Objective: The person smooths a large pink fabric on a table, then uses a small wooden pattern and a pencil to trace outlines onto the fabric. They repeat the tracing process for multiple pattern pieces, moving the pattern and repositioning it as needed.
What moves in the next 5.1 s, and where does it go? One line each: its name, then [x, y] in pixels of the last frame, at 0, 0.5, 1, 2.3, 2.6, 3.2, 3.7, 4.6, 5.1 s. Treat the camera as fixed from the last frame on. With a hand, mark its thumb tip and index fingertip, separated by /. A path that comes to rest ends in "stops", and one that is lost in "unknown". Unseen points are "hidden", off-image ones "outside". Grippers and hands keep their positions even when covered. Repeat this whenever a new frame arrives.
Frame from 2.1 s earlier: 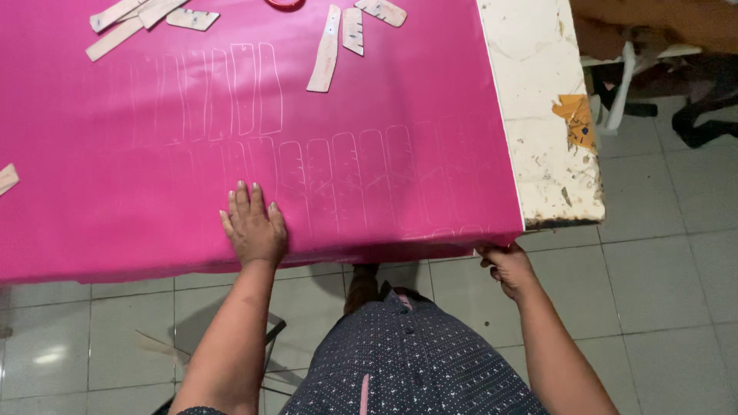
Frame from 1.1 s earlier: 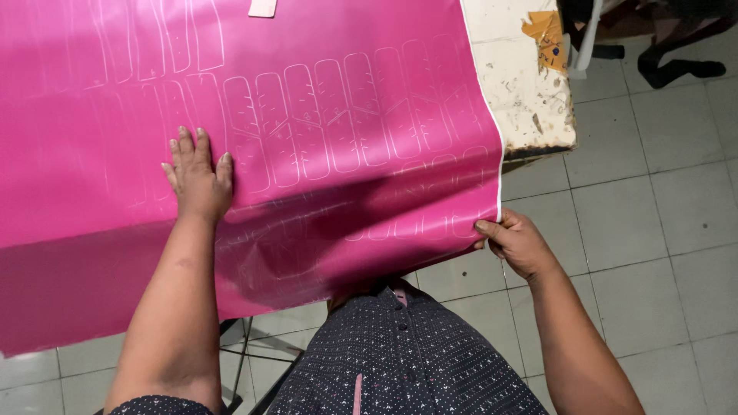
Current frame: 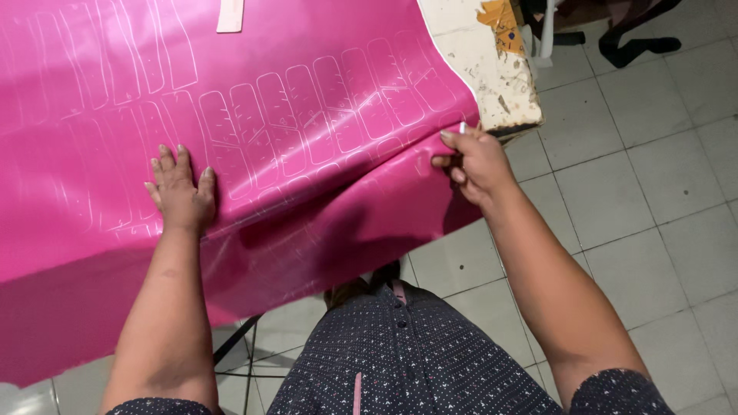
large pink fabric sheet: [231, 156] [218, 132] [233, 147] [221, 166] [220, 171] [217, 168] [222, 159] [216, 165] [216, 166]
right hand: [445, 133]/[443, 139] [439, 144]/[436, 148] [471, 232]/[471, 240] [504, 221]/[514, 228] [502, 220]/[507, 226] [496, 222]/[501, 226] stops

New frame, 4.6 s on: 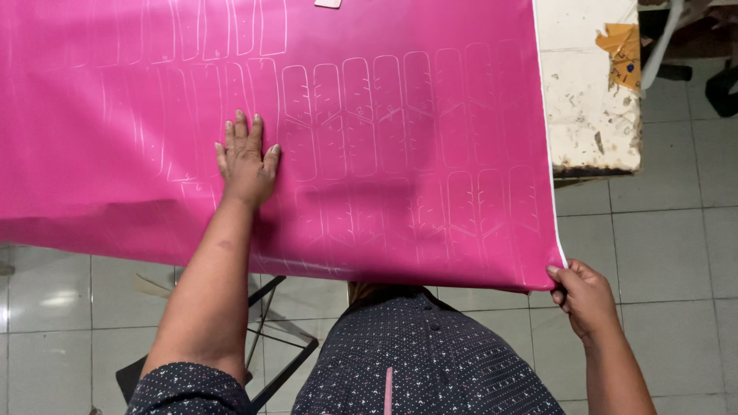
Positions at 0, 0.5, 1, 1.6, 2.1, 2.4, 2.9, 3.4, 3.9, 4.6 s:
large pink fabric sheet: [283, 138] [283, 140] [280, 128] [276, 113] [273, 101] [276, 103] [272, 100] [264, 100] [251, 94] [258, 86]
left hand: [277, 148]/[256, 115] [277, 148]/[256, 116] [276, 149]/[256, 116] [276, 149]/[255, 116] [275, 148]/[255, 116] [276, 149]/[255, 116] [278, 149]/[256, 118] [279, 150]/[258, 119] [279, 149]/[258, 119] [291, 150]/[255, 117]
right hand: [551, 267]/[551, 270] [551, 266]/[553, 271] [550, 268]/[551, 272] [549, 268]/[551, 275] [549, 268]/[550, 278] [549, 269]/[553, 281] [540, 265]/[542, 276] [527, 253]/[524, 260] [524, 243]/[519, 247] [528, 234]/[525, 234]

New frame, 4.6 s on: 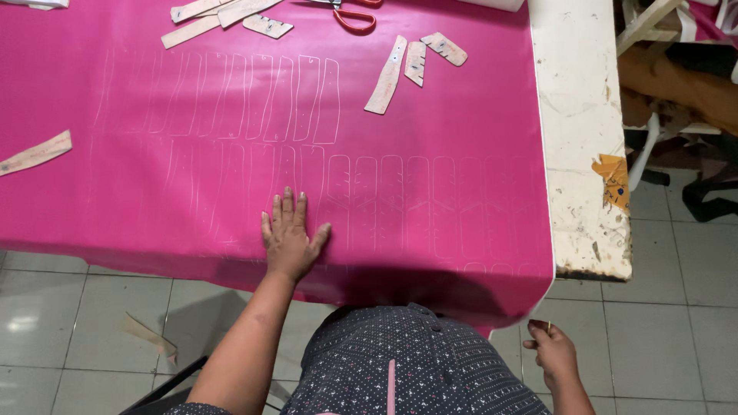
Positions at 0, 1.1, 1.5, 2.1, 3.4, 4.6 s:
small notched wooden pattern: [415, 63] [415, 63] [413, 59] [513, 150] [555, 149] [523, 120]
thin gold pencil: [549, 326] [428, 113] hidden hidden hidden [550, 135]
left hand: [328, 226]/[300, 193] [314, 177]/[299, 148] [314, 175]/[300, 149] [315, 175]/[298, 147] [464, 212]/[460, 188] [509, 139]/[507, 109]
right hand: [532, 323]/[528, 322] [421, 116]/[428, 112] [405, 76]/[428, 69] [502, 159]/[515, 150] [563, 133]/[560, 138] [537, 133]/[531, 122]

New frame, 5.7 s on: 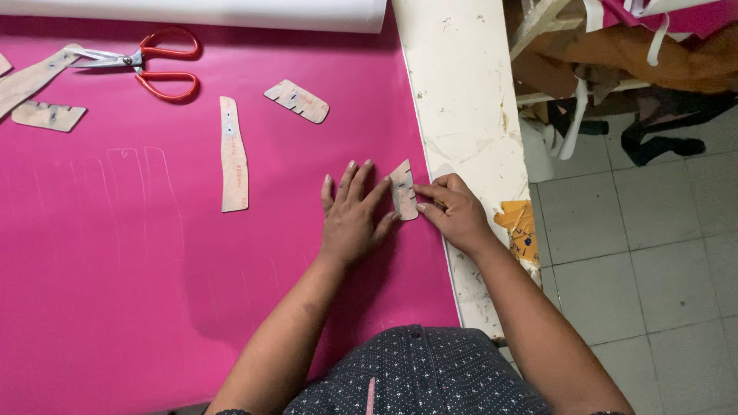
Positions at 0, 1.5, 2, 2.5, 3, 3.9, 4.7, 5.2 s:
thin gold pencil: [438, 203] [398, 174] [395, 164] [421, 149] [414, 167] [423, 184] [437, 207] [411, 216]
left hand: [396, 216]/[386, 178] [417, 238]/[402, 202] [421, 233]/[401, 201] [411, 225]/[406, 204] [405, 222]/[407, 207] [399, 217]/[403, 211] [389, 210]/[399, 197] [388, 207]/[399, 204]
right hand: [419, 207]/[417, 187] [392, 183]/[394, 180] [384, 170]/[387, 170] [409, 153]/[412, 151] [407, 169]/[409, 167] [416, 185]/[418, 183] [426, 212]/[426, 208] [402, 218]/[403, 212]

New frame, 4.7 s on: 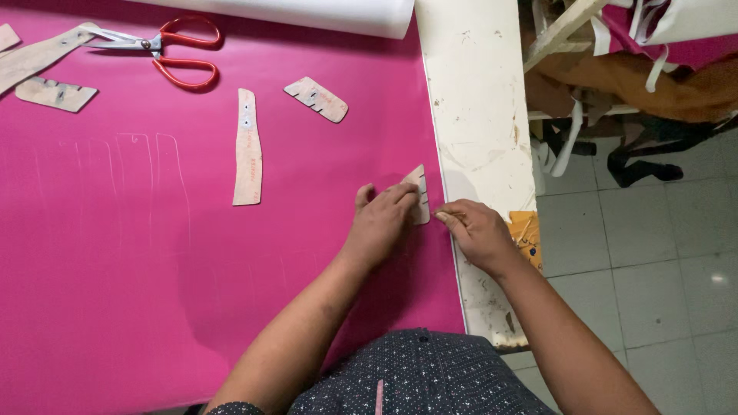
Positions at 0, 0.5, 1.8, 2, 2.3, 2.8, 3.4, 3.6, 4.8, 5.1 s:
small notched wooden pattern: [419, 195] [418, 191] [416, 195] [416, 196] [402, 199] [386, 203] stops
thin gold pencil: [452, 212] [426, 220] [446, 189] [458, 190] [444, 197] [425, 225] hidden hidden hidden hidden
left hand: [403, 213]/[413, 200] [403, 210]/[413, 207] [414, 236]/[415, 225] [401, 215]/[400, 191] [397, 219]/[387, 198] [382, 226]/[371, 193] [380, 224]/[376, 187] [382, 227]/[376, 188] [383, 227]/[377, 188] [380, 234]/[382, 208]
right hand: [441, 216]/[440, 212] [418, 221]/[418, 215] [450, 183]/[441, 186] [449, 199]/[440, 195] [437, 206]/[429, 198] [418, 231]/[407, 212] [416, 235]/[404, 216] stops

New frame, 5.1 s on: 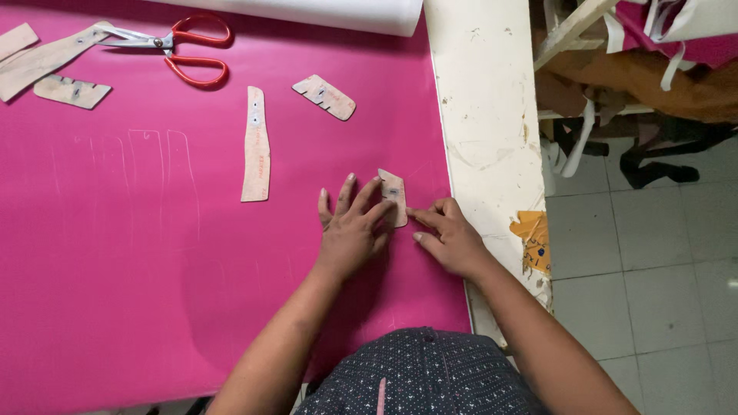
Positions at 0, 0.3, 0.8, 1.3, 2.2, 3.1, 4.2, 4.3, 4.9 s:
small notched wooden pattern: [394, 198] [392, 198] [394, 194] [391, 197] [388, 188] [393, 198] [393, 199] [393, 199] [419, 146]
thin gold pencil: hidden [413, 178] [389, 199] [392, 186] [389, 159] [418, 225] [410, 180] [410, 176] hidden
left hand: [386, 232]/[388, 206] [408, 234]/[391, 210] [411, 251]/[401, 221] [410, 243]/[392, 208] [391, 221]/[394, 214] [382, 215]/[384, 209] [383, 216]/[378, 200] [383, 217]/[378, 197] [392, 170]/[386, 139]
right hand: [417, 235]/[410, 212] [414, 189]/[412, 182] [383, 206]/[386, 201] [389, 191]/[389, 189] [382, 162]/[384, 159] [414, 230]/[415, 227] [414, 177]/[406, 173] [401, 181]/[401, 167] [435, 167]/[420, 147]

